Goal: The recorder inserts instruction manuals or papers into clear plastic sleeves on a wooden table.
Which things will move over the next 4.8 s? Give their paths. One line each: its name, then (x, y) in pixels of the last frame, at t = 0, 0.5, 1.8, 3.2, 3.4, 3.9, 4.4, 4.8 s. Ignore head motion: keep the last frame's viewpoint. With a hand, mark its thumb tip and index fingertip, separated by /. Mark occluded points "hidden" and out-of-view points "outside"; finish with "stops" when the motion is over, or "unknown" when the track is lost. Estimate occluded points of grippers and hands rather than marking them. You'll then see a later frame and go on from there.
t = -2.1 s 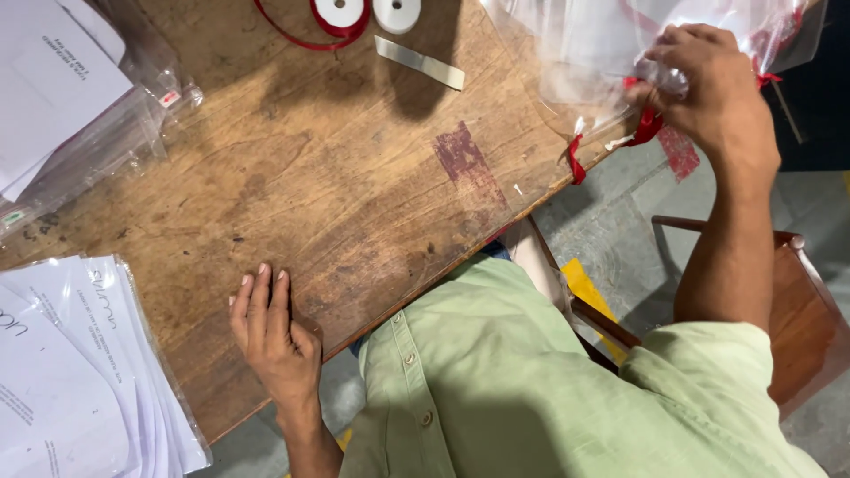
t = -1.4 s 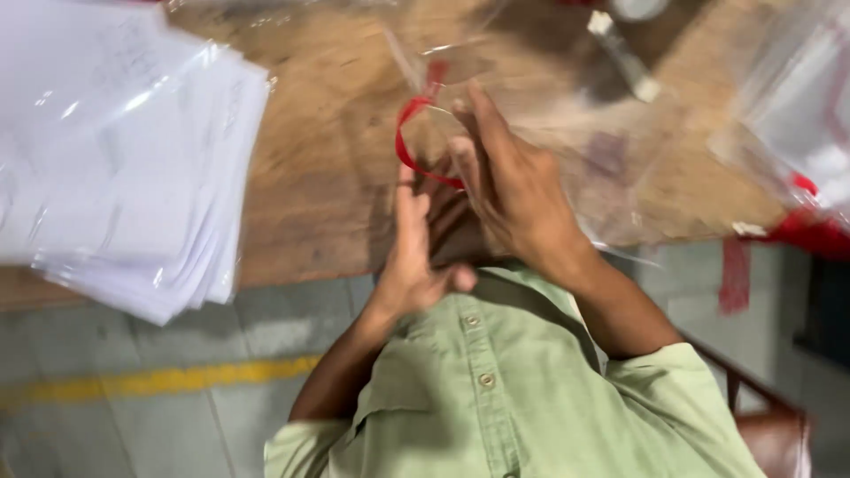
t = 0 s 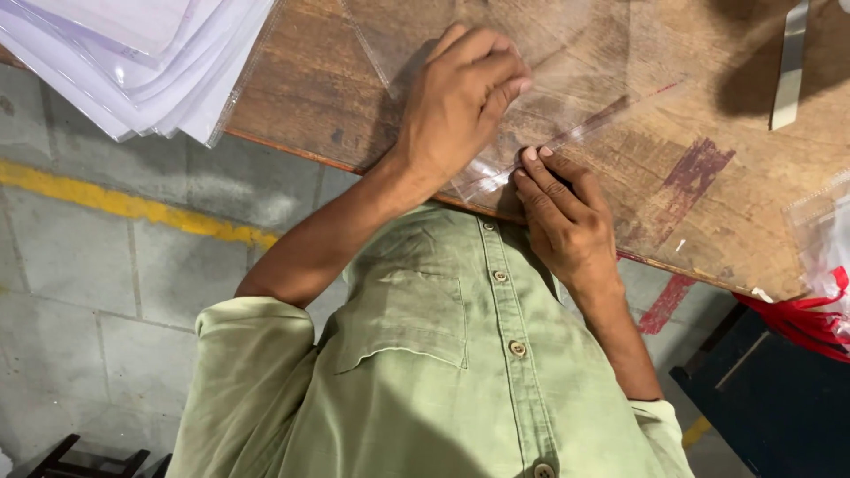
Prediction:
clear plastic sleeve with red ribbon: (491, 53) (474, 42) (422, 31) (420, 27) (423, 34) (425, 47) (419, 46) (423, 62)
white printed instruction sheet: hidden hidden hidden hidden outside (619, 40) (628, 95) (658, 128)
left hand: (529, 89)/(521, 78) (495, 143)/(500, 130) (469, 155)/(464, 140) (468, 151)/(465, 132) (470, 142)/(463, 130) (490, 129)/(481, 121) (495, 165)/(492, 106) (489, 130)/(480, 122)
right hand: (530, 196)/(518, 170) (644, 63)/(643, 32) outside unknown

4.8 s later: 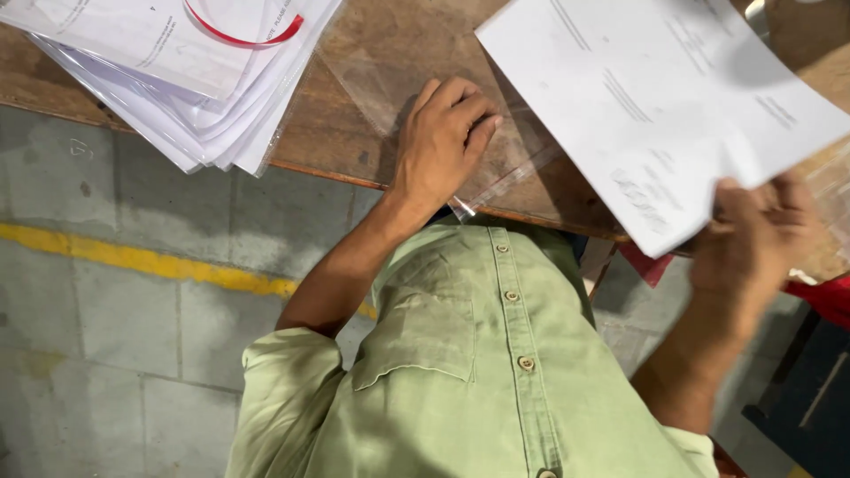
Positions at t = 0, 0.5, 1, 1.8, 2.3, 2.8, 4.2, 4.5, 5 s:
clear plastic sleeve with red ribbon: (432, 73) (449, 74) (452, 79) (449, 90) (438, 93) (469, 79) (447, 99) (457, 102) (456, 111)
white printed instruction sheet: (660, 93) (655, 186) (655, 241) (611, 199) (568, 170) (524, 114) (469, 109) (468, 114) (474, 119)
left hand: (498, 122)/(490, 116) (507, 121)/(490, 116) (519, 121)/(507, 113) (520, 154)/(510, 121) (514, 135)/(513, 122) (543, 155)/(545, 140) (526, 169)/(533, 155) (520, 134)/(539, 75) (510, 129)/(522, 54)
right hand: (725, 190)/(742, 165) (717, 271)/(722, 258) (722, 320)/(709, 319) (665, 287)/(663, 274) (616, 260)/(614, 251) (567, 217)/(572, 201) (540, 198)/(540, 178) (567, 179)/(557, 168) (571, 175)/(560, 166)

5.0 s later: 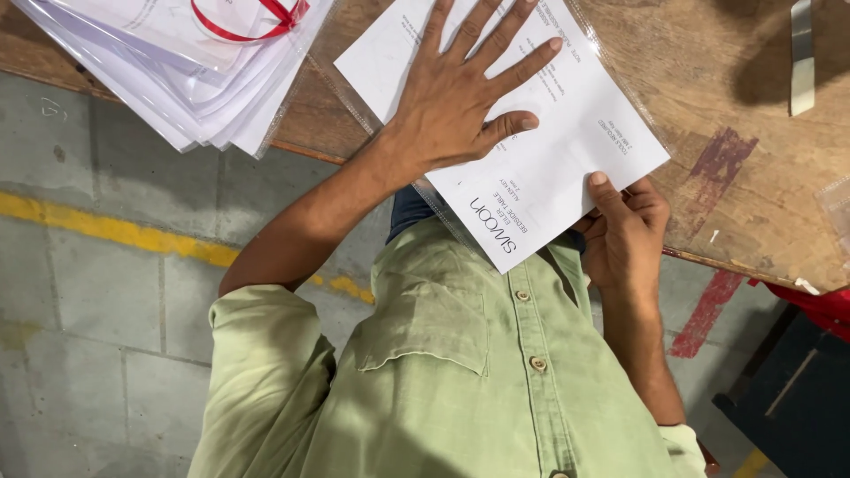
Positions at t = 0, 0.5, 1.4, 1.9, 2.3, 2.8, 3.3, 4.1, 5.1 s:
clear plastic sleeve with red ribbon: (485, 100) (483, 106) (462, 100) (514, 119) (502, 110) (503, 99) (509, 96) (518, 85) (515, 87)
white printed instruction sheet: (502, 109) (498, 110) (477, 105) (521, 125) (515, 112) (511, 99) (509, 85) (516, 74) (514, 69)
left hand: (543, 122)/(560, 43) (540, 137)/(555, 56) (535, 166)/(535, 156) (582, 178)/(596, 163) (514, 154)/(500, 95) (443, 142)/(377, 56) (449, 148)/(386, 60) (451, 144)/(387, 58) (453, 145)/(399, 57)
right hand: (599, 174)/(587, 164) (600, 175)/(603, 153) (677, 298)/(663, 290) (586, 234)/(572, 214) (474, 157)/(480, 87) (470, 149)/(472, 72) (457, 130)/(465, 54) (467, 127)/(465, 50) (470, 98)/(472, 25)

